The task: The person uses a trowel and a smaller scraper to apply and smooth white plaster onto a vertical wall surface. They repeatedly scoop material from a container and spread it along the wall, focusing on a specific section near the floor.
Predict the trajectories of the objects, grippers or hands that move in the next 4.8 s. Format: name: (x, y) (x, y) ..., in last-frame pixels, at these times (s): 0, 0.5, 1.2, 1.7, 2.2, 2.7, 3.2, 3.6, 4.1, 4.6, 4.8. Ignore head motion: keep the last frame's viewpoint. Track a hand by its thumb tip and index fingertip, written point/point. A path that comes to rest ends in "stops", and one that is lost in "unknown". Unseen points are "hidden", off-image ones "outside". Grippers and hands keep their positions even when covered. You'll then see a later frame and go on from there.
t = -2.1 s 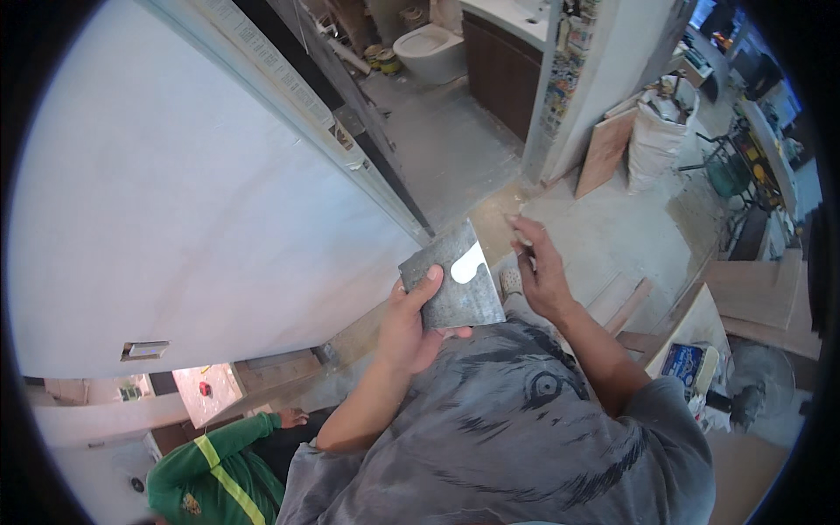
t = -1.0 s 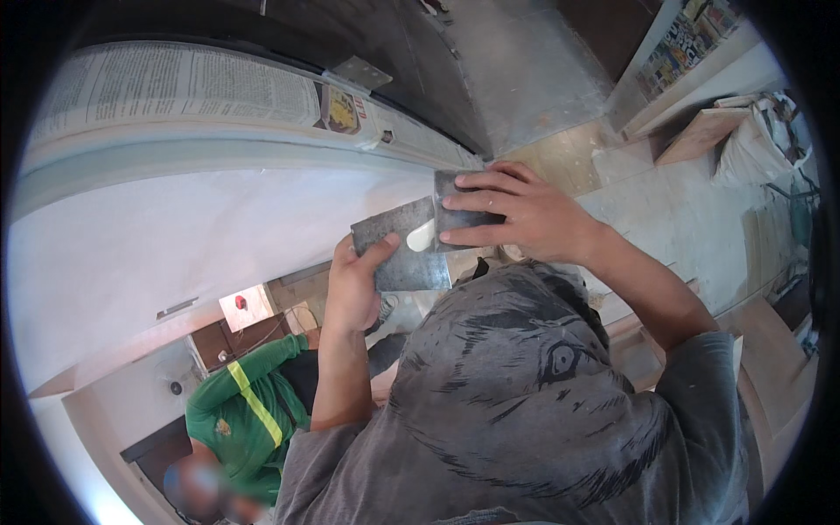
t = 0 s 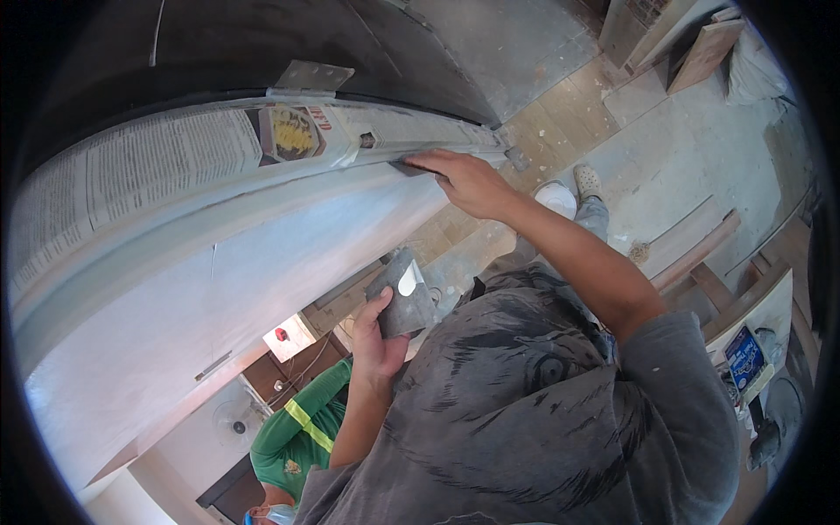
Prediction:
metal scraper plate with a blob of white plaster: (402, 295) (404, 294) (400, 293) (403, 289) (403, 292) (405, 286) (411, 249) (421, 251) (409, 273) (411, 280) (412, 280)
dark rectangular metal scraper: (415, 167) (423, 184) (425, 169) (441, 191) (411, 172) (430, 208) (450, 221) (473, 205) (460, 170) (430, 169) (432, 174)
left hand: (387, 288)/(395, 277) (390, 289)/(401, 275) (384, 290)/(391, 275) (388, 283)/(393, 269) (387, 287)/(394, 272) (389, 281)/(394, 265) (391, 248)/(402, 237) (410, 242)/(415, 225) (395, 265)/(395, 257) (399, 275)/(398, 267) (399, 275)/(400, 268)
right hand: (441, 176)/(411, 158) (439, 195)/(411, 171) (447, 178)/(416, 159) (460, 197)/(430, 175) (433, 181)/(403, 160) (455, 214)/(425, 191) (481, 242)/(439, 225) (511, 204)/(470, 222) (478, 176)/(452, 166) (452, 178)/(424, 160) (452, 185)/(425, 167)

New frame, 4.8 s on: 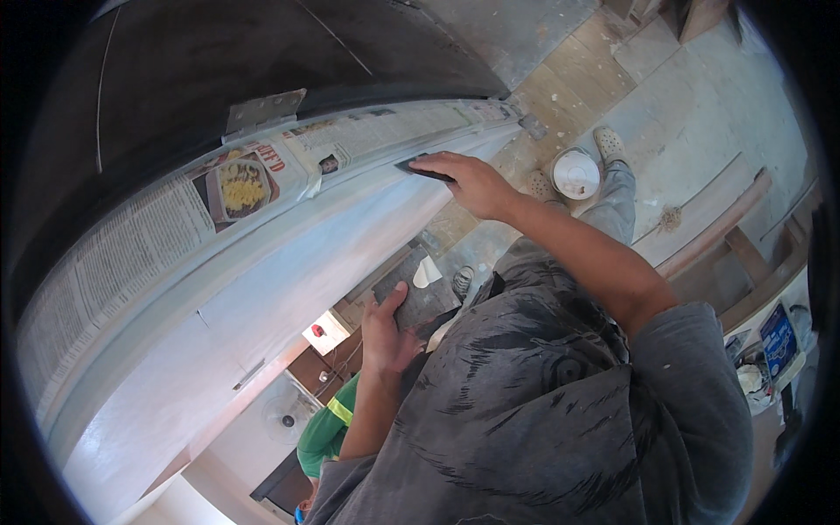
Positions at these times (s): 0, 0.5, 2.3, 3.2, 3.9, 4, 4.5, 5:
metal scraper plate with a blob of white plaster: (415, 286) (412, 286) (412, 281) (393, 268) (399, 283) stops
dark rectangular metal scraper: (425, 171) (435, 158) (439, 180) (472, 201) (445, 154) (443, 154) (452, 165) (453, 152)
left hand: (400, 284)/(402, 274) (398, 286)/(401, 274) (397, 280)/(400, 271) (379, 264)/(381, 251) (388, 282)/(390, 275) stops
right hand: (448, 178)/(417, 164) (463, 164)/(429, 152) (463, 192)/(430, 180) (497, 203)/(460, 210) (470, 162)/(440, 148) (467, 162)/(438, 147) (476, 175)/(444, 160) (481, 160)/(451, 146)

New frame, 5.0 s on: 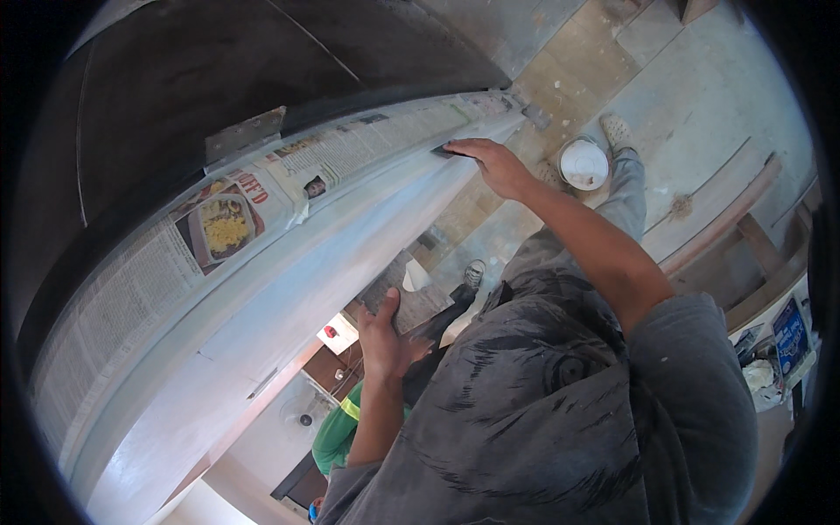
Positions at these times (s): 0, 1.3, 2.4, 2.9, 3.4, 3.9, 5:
metal scraper plate with a blob of white plaster: (404, 290) (407, 289) (413, 281) (428, 248) (455, 256) (548, 203) (547, 145)
dark rectangular metal scraper: (453, 152) (445, 155) (466, 191) (482, 261) (602, 107) (545, 145) (553, 116)
small white plaster bucket: (584, 164) (584, 164) (584, 164) (584, 164) (584, 164) (584, 164) (599, 204)
left hand: (393, 291)/(394, 286) (396, 289)/(396, 282) (403, 283)/(402, 275) (407, 249)/(416, 231) (415, 253)/(439, 232) (514, 189)/(537, 179) (528, 138)/(540, 137)
right hand: (482, 158)/(450, 145) (475, 162)/(443, 147) (491, 189)/(463, 179) (502, 266)/(457, 238) (620, 116)/(610, 86) (583, 166)/(564, 160) (581, 188)/(567, 174)

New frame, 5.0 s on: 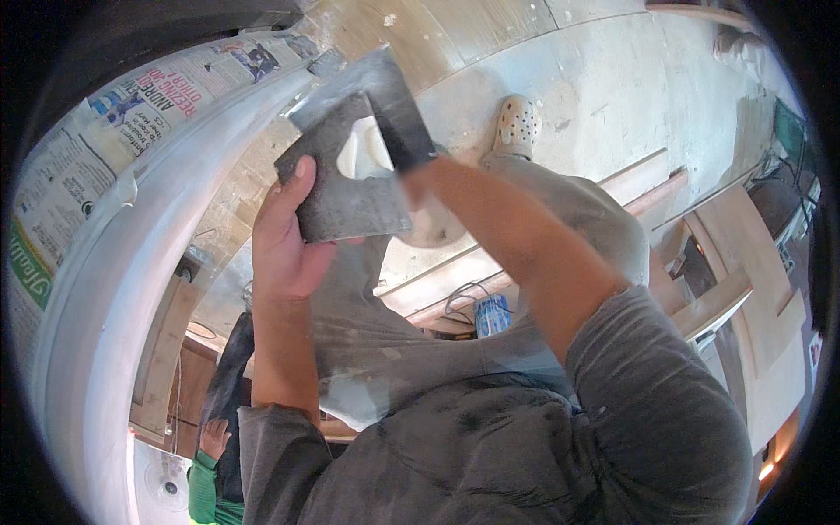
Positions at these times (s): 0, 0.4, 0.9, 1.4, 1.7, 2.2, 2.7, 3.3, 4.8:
metal scraper plate with a blob of white plaster: (345, 175) (370, 127) (318, 144) (350, 223) (327, 249) (295, 341) (268, 400) (217, 326) (226, 290)
dark rectangular metal scraper: (374, 94) (400, 64) (352, 81) (373, 110) (466, 152) (480, 211) (314, 407) (105, 364) (52, 352)
small white plaster bucket: (432, 223) (462, 262) hidden hidden hidden hidden hidden hidden hidden
left hand: (294, 162)/(329, 150) (342, 103)/(369, 102) (279, 137)/(310, 112) (303, 249)/(329, 201) (291, 281)/(301, 230) (270, 370)/(266, 330) (250, 427)/(232, 385) (205, 345)/(197, 322) (217, 304)/(214, 289)
right hand: (401, 193)/(377, 167) (413, 171)/(398, 151) outside (410, 127)/(390, 88) (469, 177)/(454, 117) (476, 239)/(442, 172) (369, 366)/(337, 427) (140, 367)/(78, 346) (69, 353)/(34, 336)

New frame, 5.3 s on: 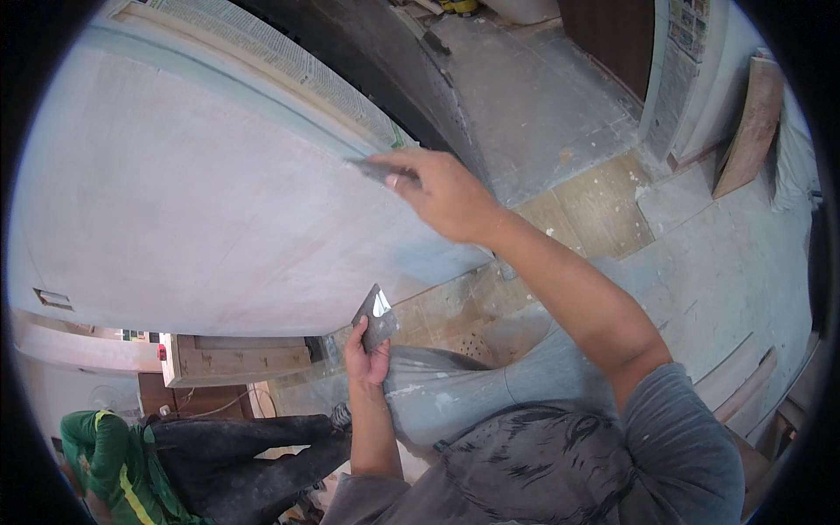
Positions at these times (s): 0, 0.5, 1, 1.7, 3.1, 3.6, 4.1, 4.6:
dark rectangular metal scraper: (381, 171) (384, 160) (389, 201) (391, 175) (415, 173) (398, 181) (423, 232) (437, 265)
left hand: (363, 318)/(368, 309) (363, 319)/(369, 310) (362, 317)/(368, 309) (362, 318)/(368, 309) (362, 318)/(367, 310) (363, 318)/(367, 310) (361, 315)/(367, 306) (367, 295)/(378, 289)
right hand: (398, 178)/(377, 161) (395, 171)/(380, 152) (406, 204)/(385, 184) (408, 192)/(392, 168) (428, 186)/(413, 167) (417, 196)/(401, 172) (438, 243)/(411, 229) (467, 270)/(424, 294)

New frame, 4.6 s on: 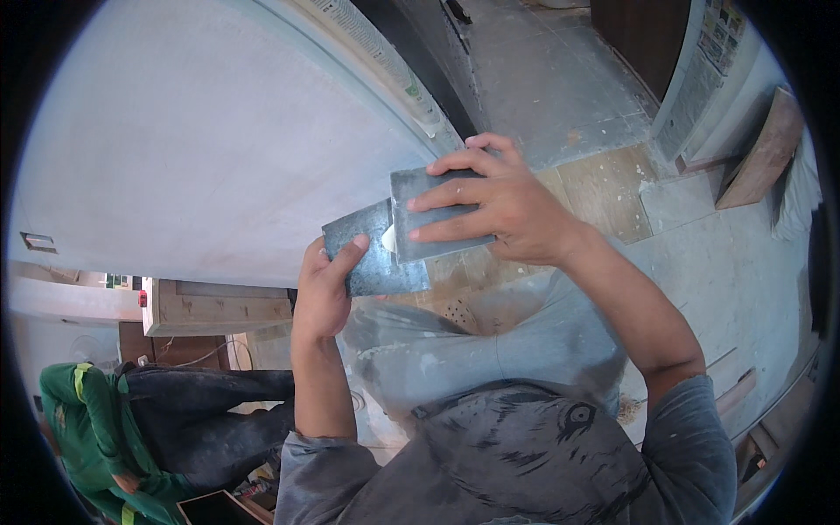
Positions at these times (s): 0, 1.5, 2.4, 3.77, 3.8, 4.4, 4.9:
metal scraper plate with a blob of white plaster: (375, 251) (358, 269) (356, 272) (357, 268) (357, 268) (363, 245) (368, 310)
dark rectangular metal scraper: (441, 211) (418, 141) (428, 150) (429, 157) (423, 173) (438, 261) (429, 306)
left hand: (361, 236)/(373, 233) (346, 264)/(350, 259) (343, 267)/(348, 261) (344, 264)/(350, 258) (343, 264)/(349, 258) (365, 268)/(351, 241) (352, 328)/(369, 308)
right hand: (470, 221)/(424, 239) (433, 153)/(416, 132) (446, 158)/(431, 138) (436, 171)/(418, 153) (435, 181)/(416, 163) (461, 246)/(445, 247) (448, 286)/(426, 289)

